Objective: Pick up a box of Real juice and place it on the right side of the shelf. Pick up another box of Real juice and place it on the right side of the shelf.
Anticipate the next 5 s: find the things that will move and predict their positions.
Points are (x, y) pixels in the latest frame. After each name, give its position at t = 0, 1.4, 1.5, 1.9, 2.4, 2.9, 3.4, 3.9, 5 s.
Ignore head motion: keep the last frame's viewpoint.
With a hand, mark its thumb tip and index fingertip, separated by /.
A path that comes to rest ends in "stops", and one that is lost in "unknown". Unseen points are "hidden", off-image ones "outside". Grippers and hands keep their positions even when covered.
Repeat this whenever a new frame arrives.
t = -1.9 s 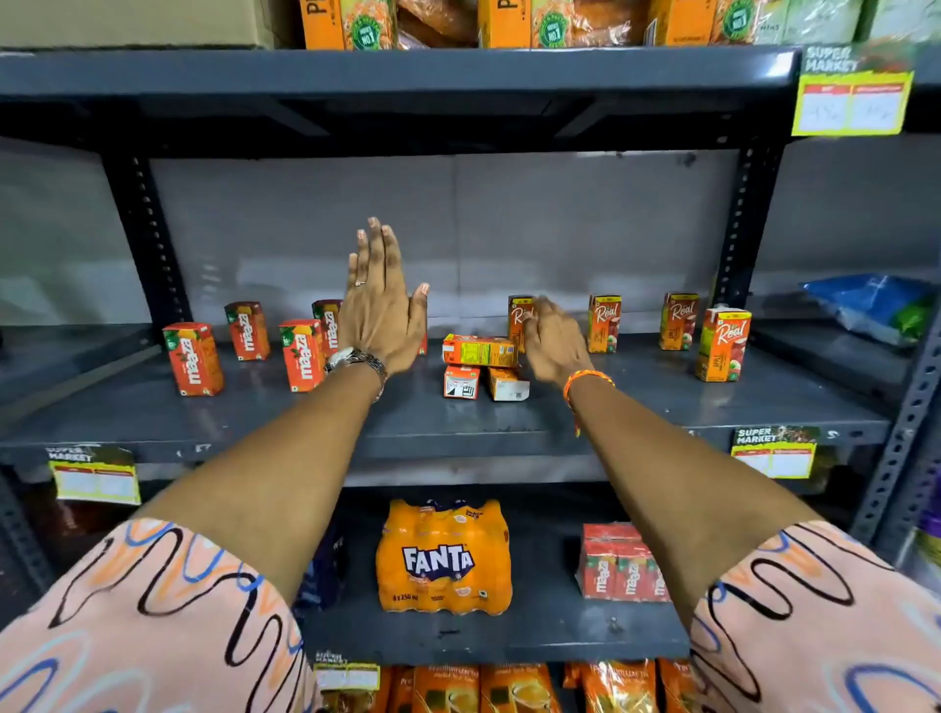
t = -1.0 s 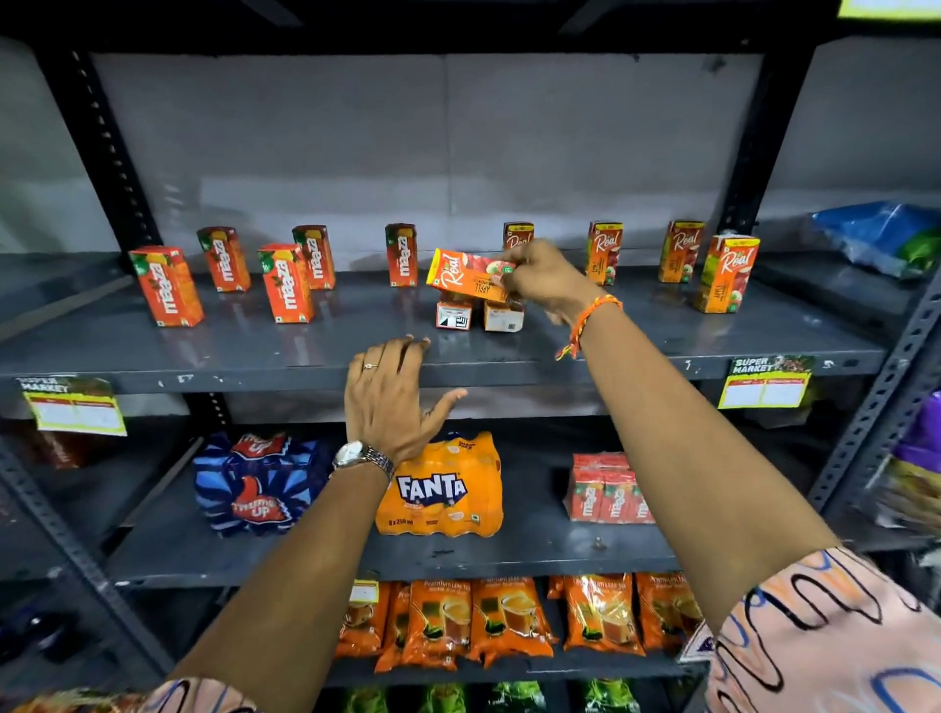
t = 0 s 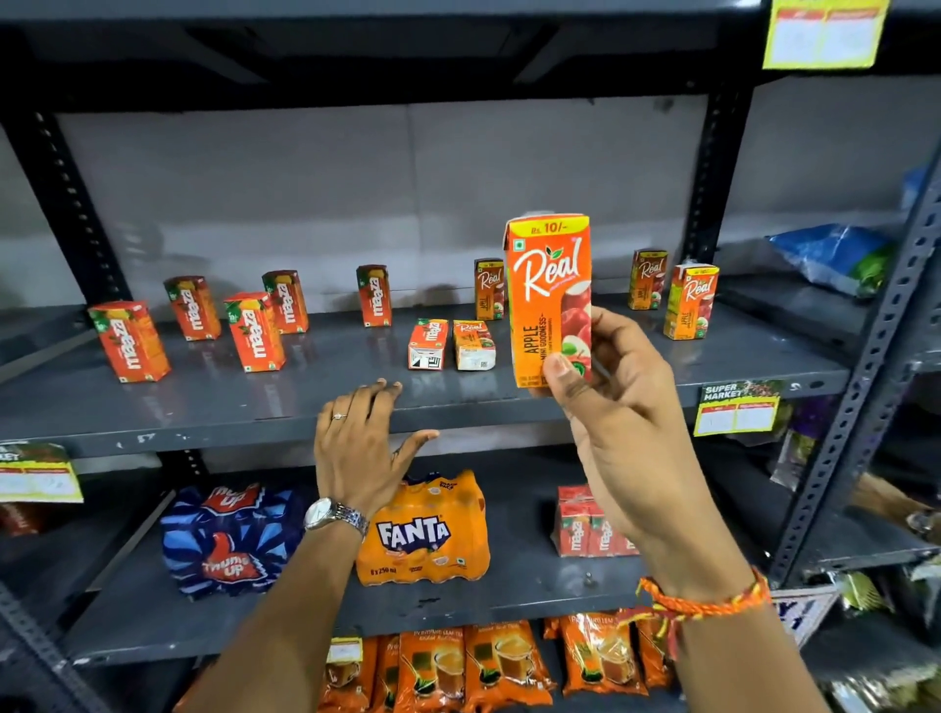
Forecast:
orange Real juice box: (548, 300) (588, 296) (591, 304) stops
orange Real juice box: (473, 345) (473, 345) (473, 345) (460, 338) (474, 324) (510, 263) (538, 271) (507, 296) (510, 310)
left hand: (429, 427)/(389, 391) (429, 423)/(388, 391) (429, 423)/(388, 390) (429, 422)/(388, 390) (427, 422)/(388, 391) (428, 422)/(390, 389) (430, 421)/(388, 392) (429, 422)/(388, 392) (321, 419)/(294, 391)
right hand: (550, 357)/(558, 314) (562, 323)/(603, 301) (518, 317)/(535, 333) (449, 334)/(475, 348) (478, 317)/(474, 323) (515, 284)/(530, 245) (539, 295)/(560, 249) (505, 317)/(522, 298) (431, 338)/(460, 364)

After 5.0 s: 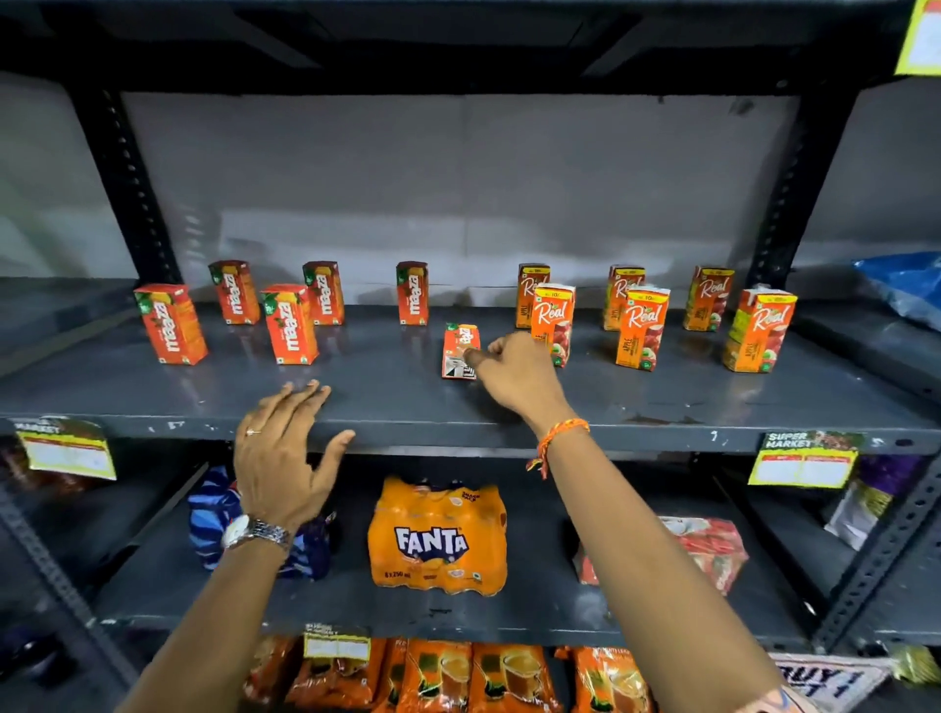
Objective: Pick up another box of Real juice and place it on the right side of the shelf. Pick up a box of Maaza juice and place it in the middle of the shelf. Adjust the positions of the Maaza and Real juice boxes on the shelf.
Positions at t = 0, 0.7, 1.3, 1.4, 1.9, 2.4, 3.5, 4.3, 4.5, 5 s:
red-orange Maaza juice box: (460, 351) (435, 345) (331, 300) (320, 303) (360, 303) (406, 323) (392, 324) stops
left hand: (345, 425)/(321, 392) (283, 425)/(277, 397) (284, 427)/(277, 398) (284, 428)/(277, 398) (282, 432)/(276, 400) (281, 433)/(279, 401) (288, 353)/(288, 331) (288, 357)/(283, 326) (269, 373)/(250, 354) (533, 361)/(491, 312)
right hand: (465, 351)/(493, 381) (444, 346)/(444, 356) (323, 346)/(373, 303) (311, 361)/(361, 305) (352, 363)/(362, 334) (375, 360)/(409, 328) (390, 358)/(403, 331) (394, 360)/(406, 333) (415, 363)/(427, 330) (662, 350)/(703, 320)

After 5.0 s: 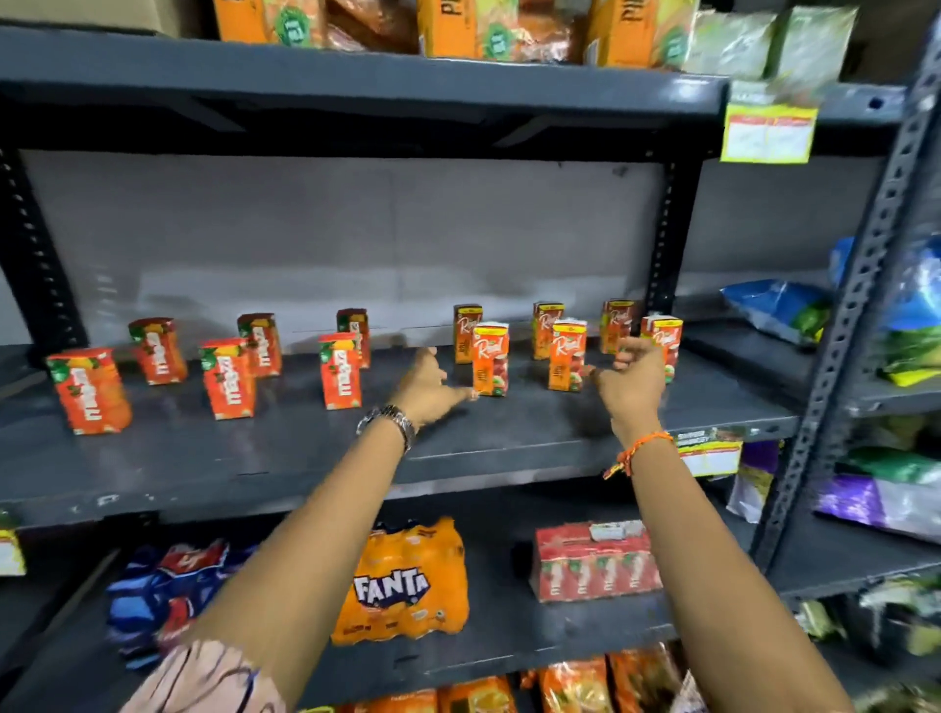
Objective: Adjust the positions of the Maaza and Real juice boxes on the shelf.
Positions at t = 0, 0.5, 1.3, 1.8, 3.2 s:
left hand: (481, 393)/(437, 351) (500, 389)/(482, 374) (498, 393)/(478, 378) (501, 411)/(456, 398) (526, 449)/(468, 431)
right hand: (589, 373)/(618, 345) (568, 383)/(567, 351) (571, 385)/(570, 358) (589, 388)/(604, 336) (579, 388)/(589, 363)

